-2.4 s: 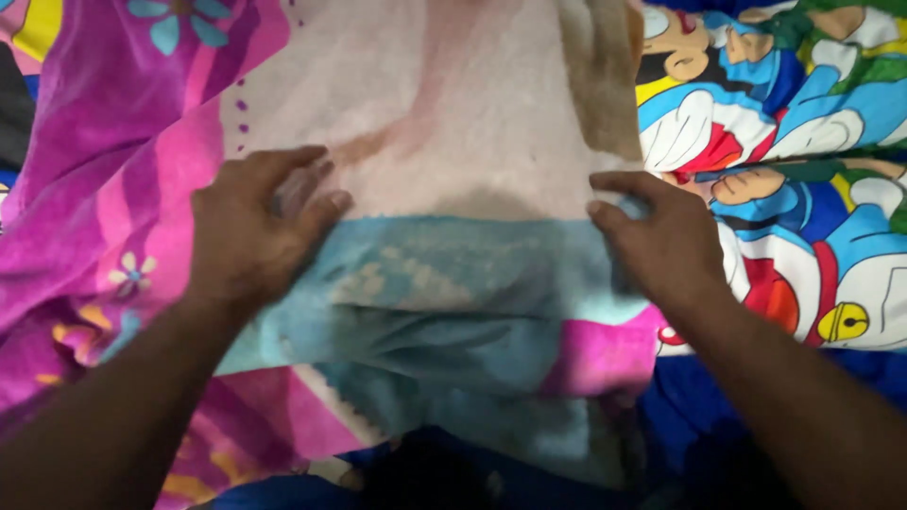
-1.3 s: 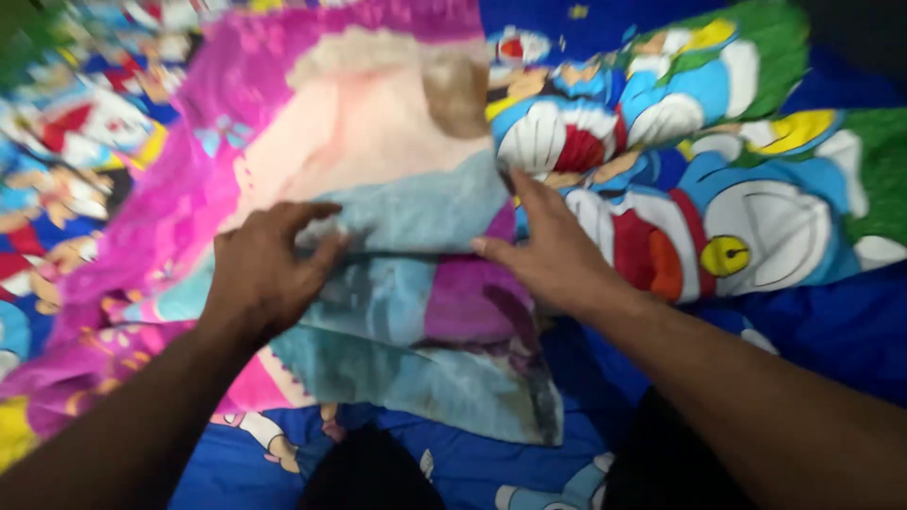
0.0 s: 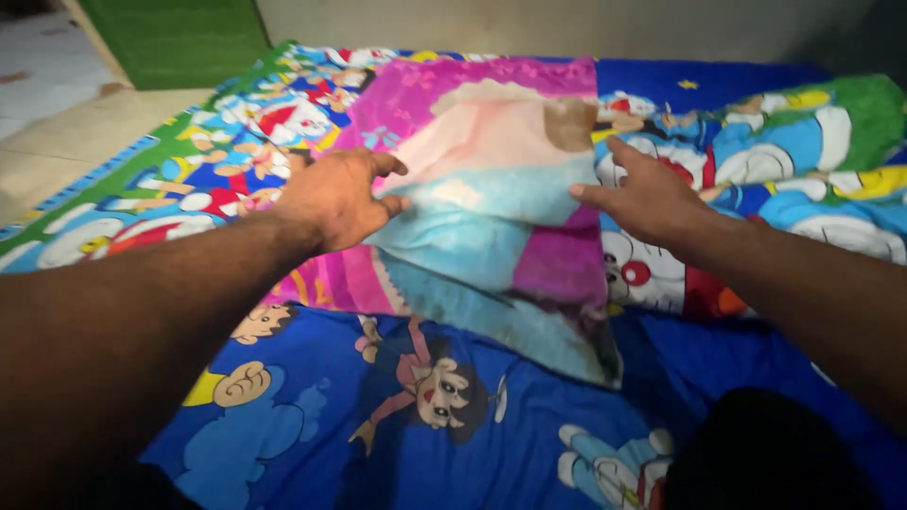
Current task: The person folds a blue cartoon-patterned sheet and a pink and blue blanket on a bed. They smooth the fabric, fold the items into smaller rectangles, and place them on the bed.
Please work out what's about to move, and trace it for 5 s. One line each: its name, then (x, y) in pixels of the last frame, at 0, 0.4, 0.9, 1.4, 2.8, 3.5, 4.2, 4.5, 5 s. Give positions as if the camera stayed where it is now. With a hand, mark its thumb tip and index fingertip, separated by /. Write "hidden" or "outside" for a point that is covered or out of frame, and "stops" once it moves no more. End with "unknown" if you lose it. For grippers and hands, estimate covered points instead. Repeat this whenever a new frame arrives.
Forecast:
pink and blue printed blanket: (453, 205) (411, 194) (374, 176) (395, 196) (392, 218) (374, 224) (365, 219) (376, 206) (379, 232)
left hand: (406, 205)/(398, 170) (322, 262)/(323, 223) (230, 301)/(253, 271) (247, 266)/(260, 255) (227, 241)/(237, 254) (259, 251)/(261, 243) (243, 222)/(244, 212) (230, 233)/(205, 226) (239, 261)/(245, 270)
right hand: (571, 189)/(604, 136) (541, 279)/(560, 216) (502, 351)/(518, 315) (527, 290)/(542, 300) (537, 408)/(578, 404) (497, 357)/(531, 346) (542, 294)/(557, 306) (562, 293)/(589, 298) (404, 370)/(426, 299)

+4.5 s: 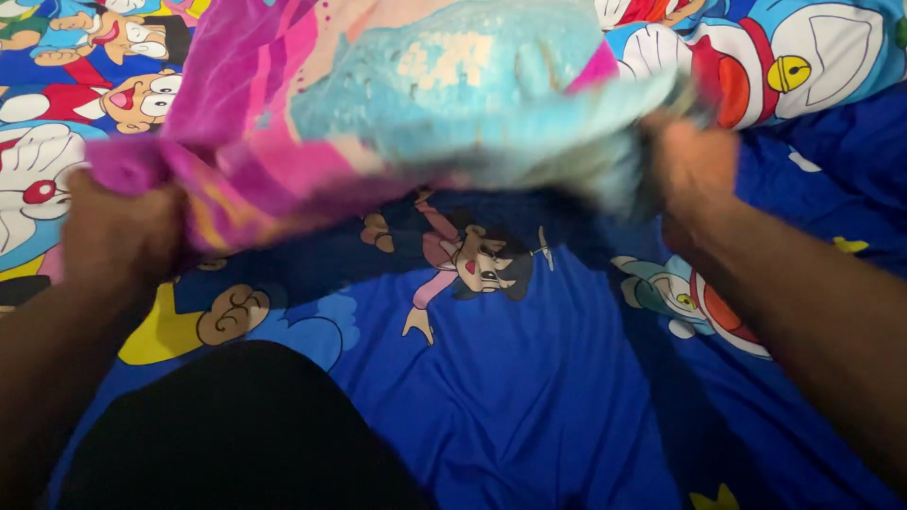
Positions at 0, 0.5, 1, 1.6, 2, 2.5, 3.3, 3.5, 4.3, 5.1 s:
pink and blue printed blanket: (397, 85) (401, 124) (397, 110) (421, 118) (417, 113) (417, 120) (423, 138) (419, 139) (411, 148) (470, 159)
left hand: (179, 191)/(124, 197) (212, 228)/(215, 239) (87, 129)/(139, 99) (181, 187)/(198, 184) (279, 240)/(254, 182) (163, 264)/(132, 246) (300, 240)/(284, 185) (309, 274)/(330, 228) (188, 258)/(159, 231) (216, 233)/(239, 265)
right hand: (648, 125)/(659, 125) (496, 272)/(490, 186) (519, 144)/(526, 139) (561, 188)/(601, 154) (686, 209)/(720, 230) (708, 249)/(706, 259) (616, 243)/(662, 244) (628, 235)/(667, 238) (591, 270)/(623, 211) (297, 324)/(298, 269)

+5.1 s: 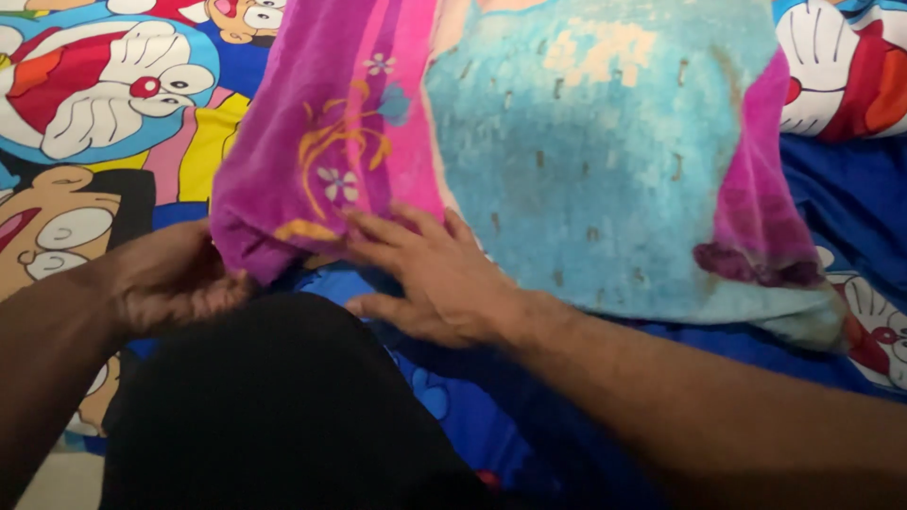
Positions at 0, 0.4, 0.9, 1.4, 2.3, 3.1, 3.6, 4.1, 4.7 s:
pink and blue printed blanket: (524, 127) (496, 123) (492, 124) (466, 129) (474, 116) (436, 75) (507, 40) (525, 32) (554, 24)
left hand: (246, 213)/(272, 247) (63, 169)/(111, 183) (214, 201)/(205, 215) (143, 235)/(111, 232) (229, 219)/(216, 210) (302, 259)/(285, 231) (504, 244)/(506, 181) (626, 289)/(618, 200) (678, 283)/(649, 240)
right hand: (353, 310)/(347, 250) (329, 302)/(317, 229) (324, 328)/(269, 266) (296, 339)/(271, 296) (357, 350)/(325, 303) (545, 281)/(533, 210) (706, 213)/(713, 186) (710, 202)/(702, 159) (741, 217)/(740, 198)

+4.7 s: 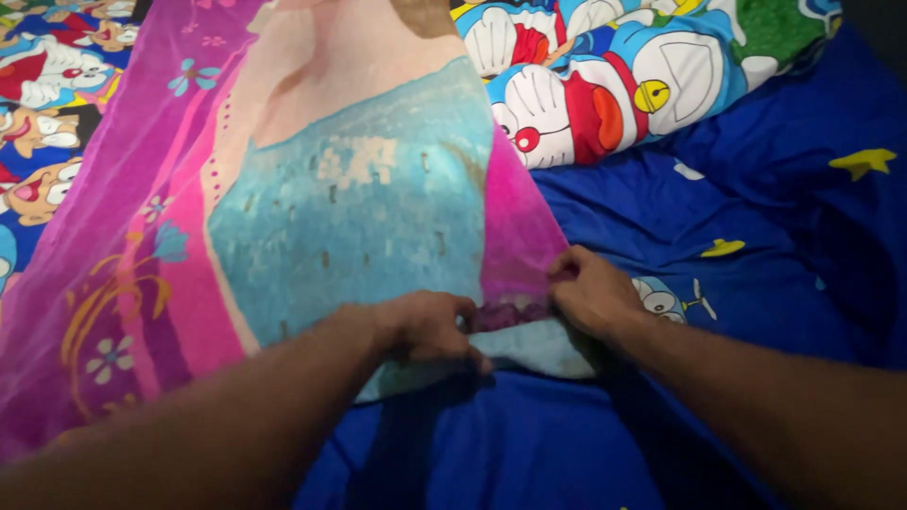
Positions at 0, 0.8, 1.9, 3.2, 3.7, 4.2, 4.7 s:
pink and blue printed blanket: (312, 184) (309, 154) (291, 112) (294, 101) (304, 112) (285, 105) (276, 68)
left hand: (484, 375)/(471, 333) (460, 337)/(439, 335) (411, 90)/(406, 82) (440, 81)/(453, 58) (460, 90)/(469, 65) (452, 123)/(458, 115) (408, 71)/(395, 28)
right hand: (550, 294)/(553, 275) (537, 226)/(546, 223) (442, 55)/(442, 54) (408, 15)/(400, 7) (414, 27)/(405, 9) (425, 33)/(427, 6) (423, 35)/(436, 14)

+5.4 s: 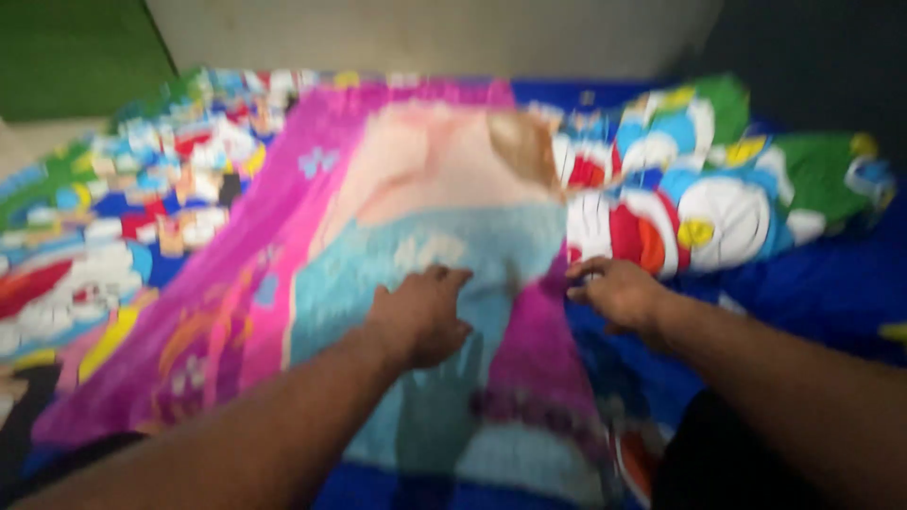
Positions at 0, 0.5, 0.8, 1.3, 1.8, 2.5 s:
pink and blue printed blanket: (383, 255) (385, 215) (373, 211) (357, 223) (363, 233) (410, 251)
left hand: (464, 331)/(464, 273) (454, 334)/(454, 277) (453, 339)/(453, 285) (452, 342)/(456, 286) (447, 361)/(450, 306) (283, 400)/(277, 350)
right hand: (572, 296)/(567, 280) (573, 362)/(557, 337) (582, 346)/(563, 323) (542, 373)/(560, 323) (567, 414)/(572, 384) (450, 462)/(447, 398)

